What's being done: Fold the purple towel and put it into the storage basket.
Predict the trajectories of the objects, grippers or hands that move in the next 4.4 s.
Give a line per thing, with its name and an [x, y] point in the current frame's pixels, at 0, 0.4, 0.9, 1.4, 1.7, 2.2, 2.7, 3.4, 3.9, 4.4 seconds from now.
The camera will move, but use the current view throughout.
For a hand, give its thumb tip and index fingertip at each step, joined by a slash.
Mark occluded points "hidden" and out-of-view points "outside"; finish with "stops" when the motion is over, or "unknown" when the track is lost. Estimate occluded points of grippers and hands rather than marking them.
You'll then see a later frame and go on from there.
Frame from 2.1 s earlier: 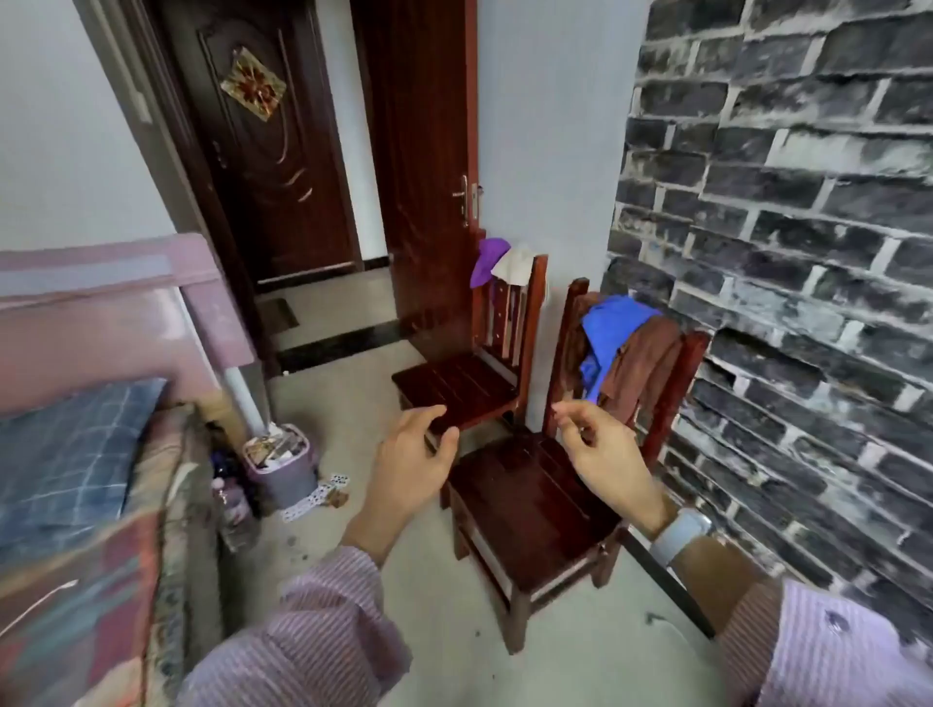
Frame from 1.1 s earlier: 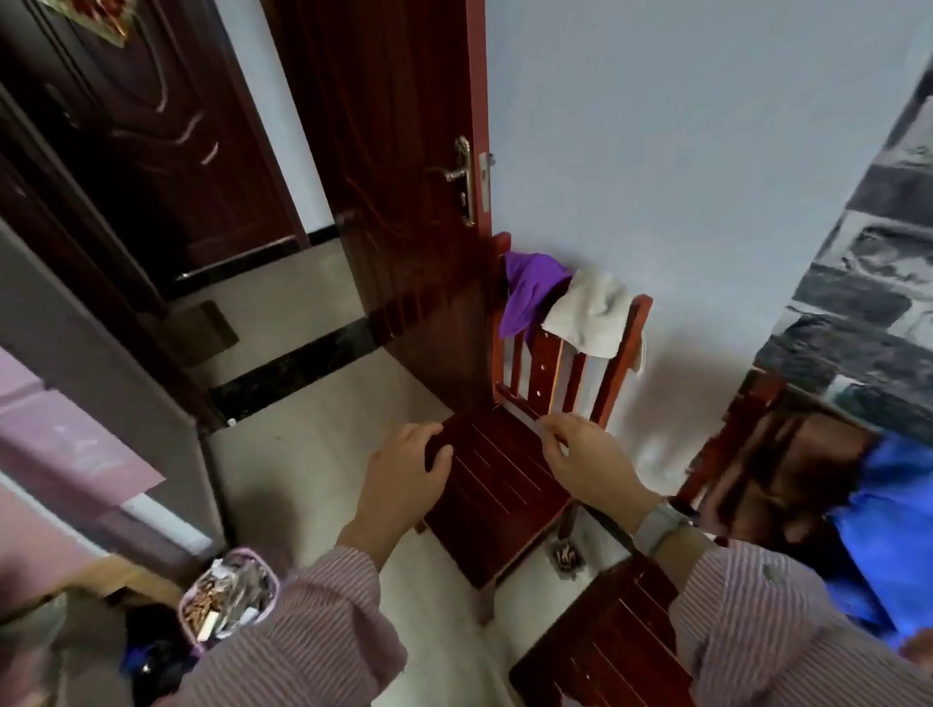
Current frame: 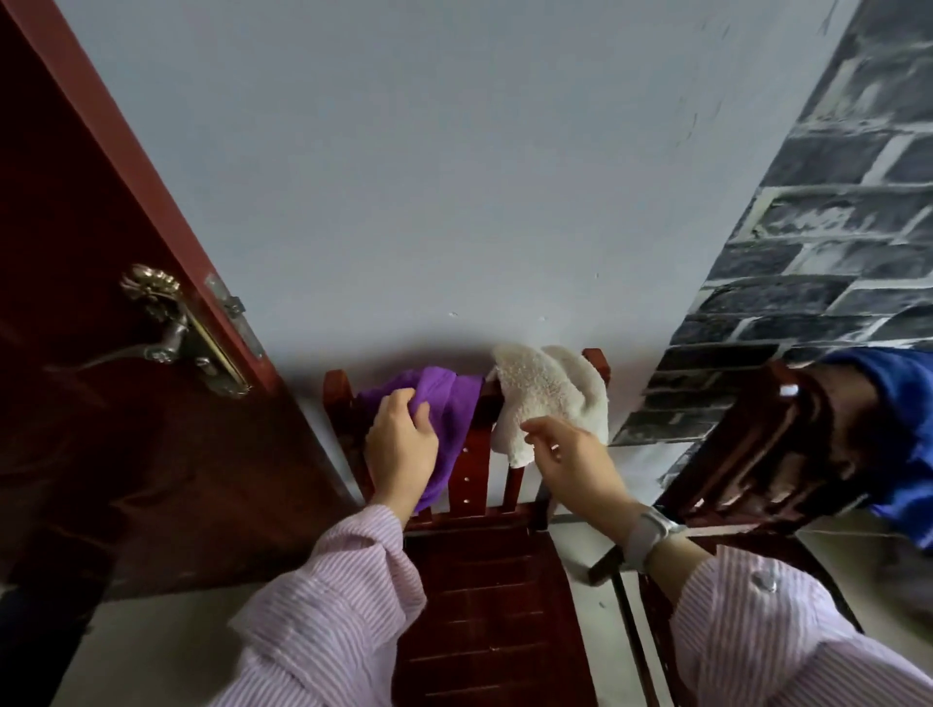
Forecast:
purple towel: [442, 413] [426, 380] outside outside [538, 668] [462, 643] [507, 658] [519, 606] [496, 619] [487, 592]
left hand: [415, 402]/[410, 396] [385, 283]/[382, 254] [396, 606]/[399, 613] [469, 626]/[473, 608] [499, 575]/[502, 564] [465, 554]/[491, 560] [493, 593]/[500, 558] [546, 558]/[547, 552] [527, 560]/[538, 561] [464, 547]/[480, 545]
right hand: [534, 434]/[519, 422] [459, 380]/[473, 273] outside outside/[607, 700] outside [481, 642]/[483, 627] [573, 591]/[565, 590] [564, 589]/[557, 577] [534, 605]/[518, 578] [537, 591]/[525, 594]

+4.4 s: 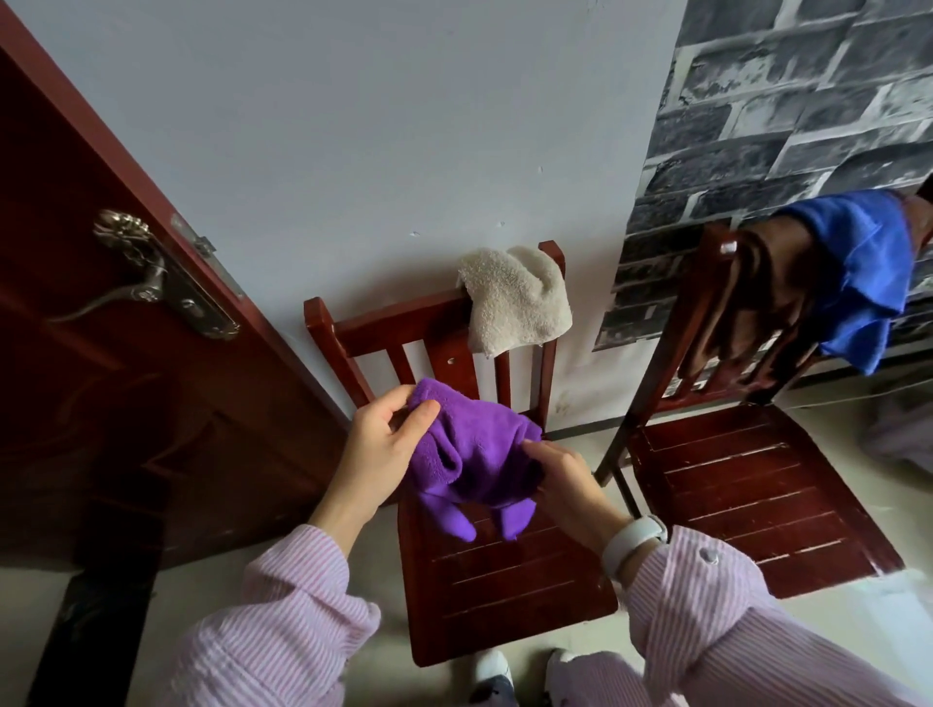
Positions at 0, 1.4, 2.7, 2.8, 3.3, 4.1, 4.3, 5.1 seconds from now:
purple towel: [472, 452] [519, 491] [489, 471] [491, 495] [502, 556] [504, 551] [504, 547] [480, 565]
left hand: [437, 401]/[449, 395] [393, 492]/[399, 474] [362, 510]/[366, 496] [375, 549]/[379, 537] [414, 661]/[422, 657] [448, 491]/[446, 471] [453, 489]/[446, 483] [414, 534]/[413, 533]
right hand: [518, 450]/[510, 455] [679, 473]/[656, 465] [622, 475]/[609, 462] [612, 522]/[598, 510] [602, 640]/[591, 632] [563, 484]/[559, 457] [557, 479]/[560, 467] [549, 512]/[545, 517]

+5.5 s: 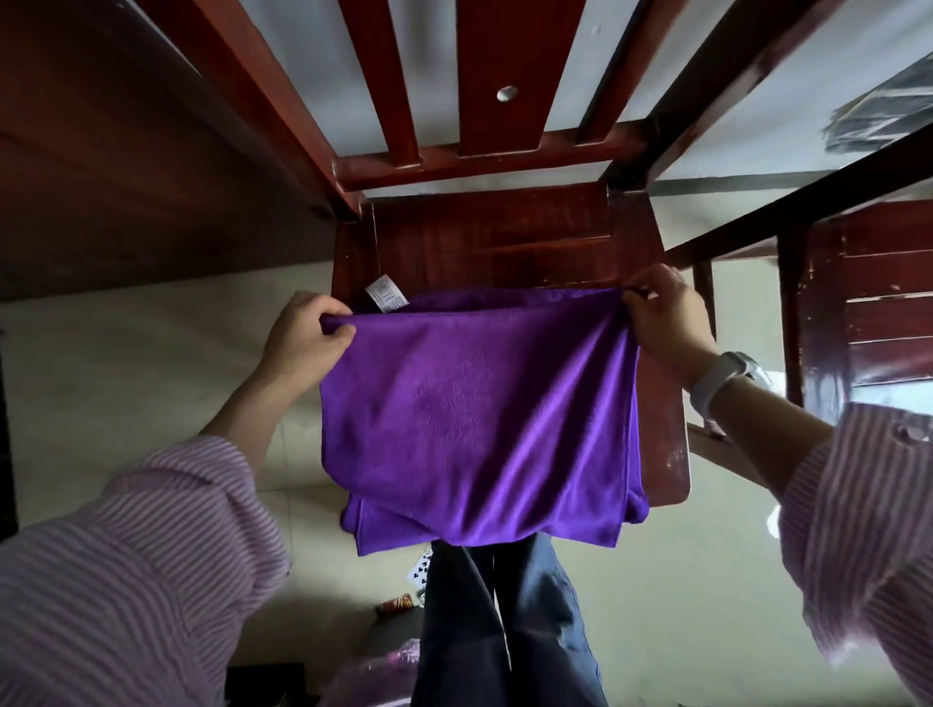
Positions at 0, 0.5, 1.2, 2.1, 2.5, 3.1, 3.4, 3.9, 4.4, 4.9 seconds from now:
purple towel: [484, 415] [485, 413] [522, 470] hidden hidden [679, 264] [529, 405] [516, 384] [512, 357] [510, 355]
left hand: [347, 323]/[349, 314] [360, 326]/[359, 319] [304, 384]/[308, 362] unknown
right hand: [628, 291]/[625, 285] [620, 301]/[619, 296] [804, 353]/[791, 347] unknown

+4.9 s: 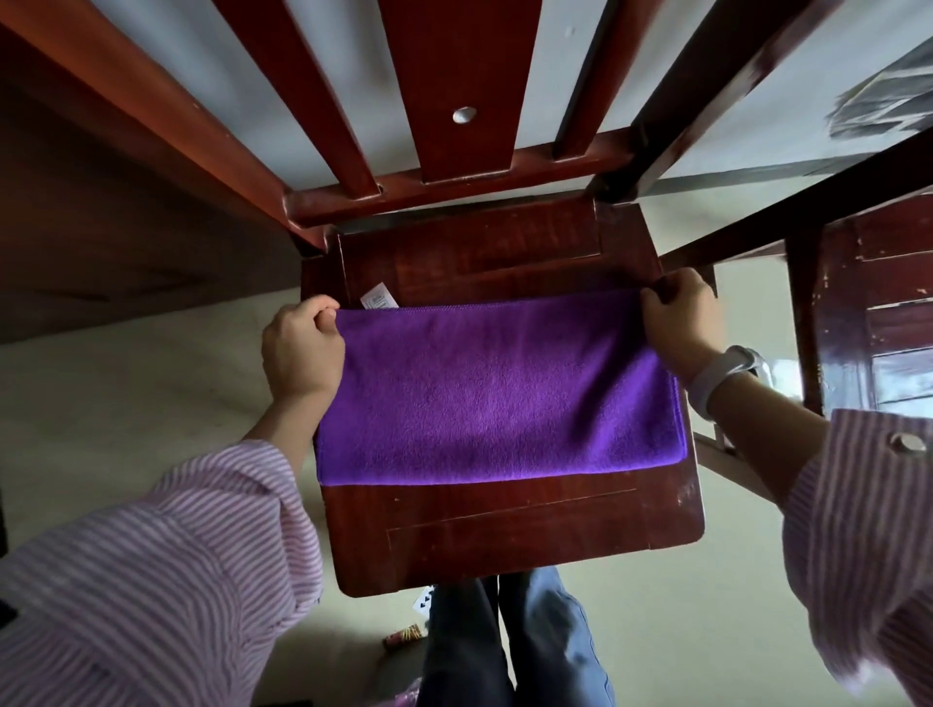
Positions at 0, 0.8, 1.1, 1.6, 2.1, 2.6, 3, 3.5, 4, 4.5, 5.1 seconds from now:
purple towel: [499, 389] [491, 386] [489, 390] [489, 386] [495, 383] [495, 383] [495, 383] [495, 383] [494, 383] [459, 379] [454, 384]
left hand: [322, 310]/[333, 302] [435, 329]/[443, 302] [447, 319]/[444, 311] [441, 300]/[440, 291] [416, 353]/[401, 306] [451, 407]/[441, 356] [413, 402]/[387, 351] [518, 484]/[515, 427] [527, 439]/[522, 424] [493, 360]/[486, 346] [509, 347]/[502, 343]
right hand: [648, 284]/[656, 284] [529, 351]/[515, 307] [511, 324]/[513, 306] [506, 294]/[510, 274] [547, 345]/[542, 298] [480, 417]/[472, 367] [599, 398]/[600, 343] [680, 454]/[664, 477] [651, 434]/[658, 427] [570, 428]/[545, 399] [579, 418]/[563, 371]

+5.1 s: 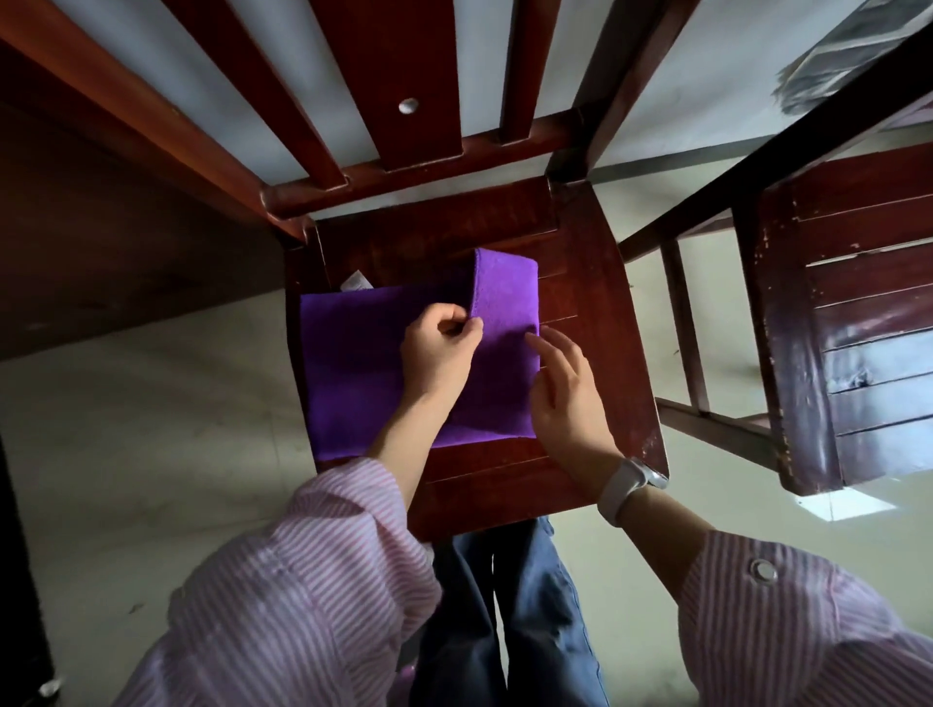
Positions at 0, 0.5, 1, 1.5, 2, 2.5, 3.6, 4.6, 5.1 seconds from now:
purple towel: [430, 357] [413, 360] [388, 359] [386, 364] [384, 367] [384, 367] [449, 402] stops
left hand: [474, 318]/[468, 315] [396, 349]/[413, 319] [301, 336]/[308, 329] [309, 374]/[302, 382] [345, 351]/[334, 306] [362, 353]/[348, 304] [386, 397]/[357, 370] [365, 422]/[352, 410] [389, 380]/[397, 382]
right hand: [540, 376]/[526, 337] [459, 390]/[443, 347] [401, 402]/[386, 364] [392, 407]/[379, 367] [400, 358]/[389, 311] [403, 359]/[389, 312] [492, 490]/[504, 442] [522, 471]/[542, 463] [512, 391]/[512, 392]

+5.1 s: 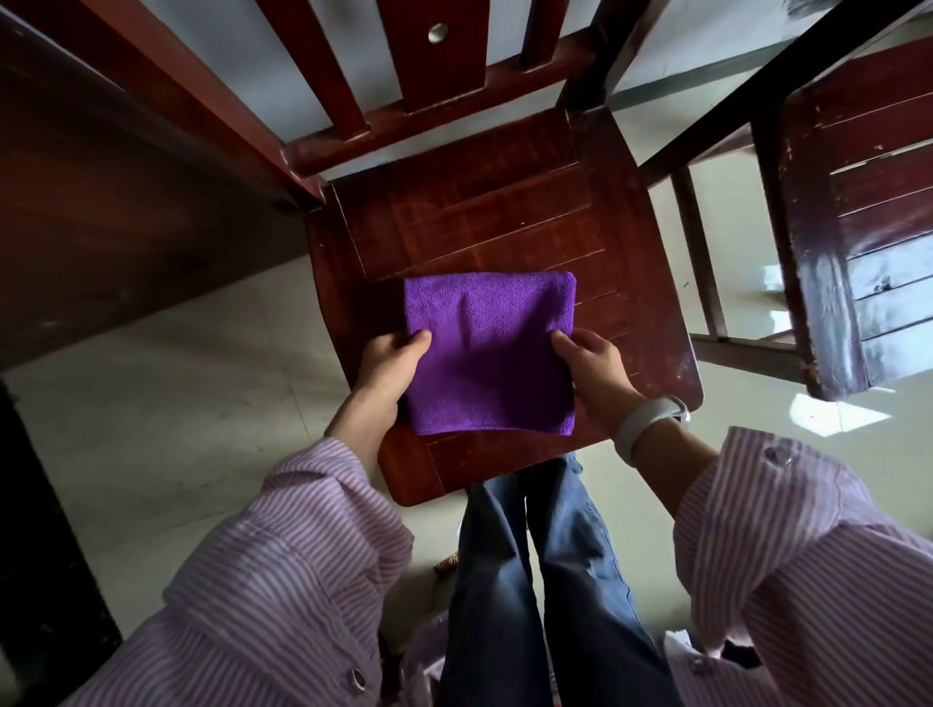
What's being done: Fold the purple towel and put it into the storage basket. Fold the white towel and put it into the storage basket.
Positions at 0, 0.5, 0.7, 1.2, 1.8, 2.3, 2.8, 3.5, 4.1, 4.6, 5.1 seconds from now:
purple towel: [490, 351] [557, 362] [676, 379] outside outside outside outside outside outside stops
left hand: [426, 333]/[433, 335] [489, 332]/[453, 325] [581, 323]/[539, 309] outside outside unknown
right hand: [548, 331]/[547, 332] [653, 339]/[658, 321] [815, 367]/[808, 341] outside outside outside outside outside outside outside outside

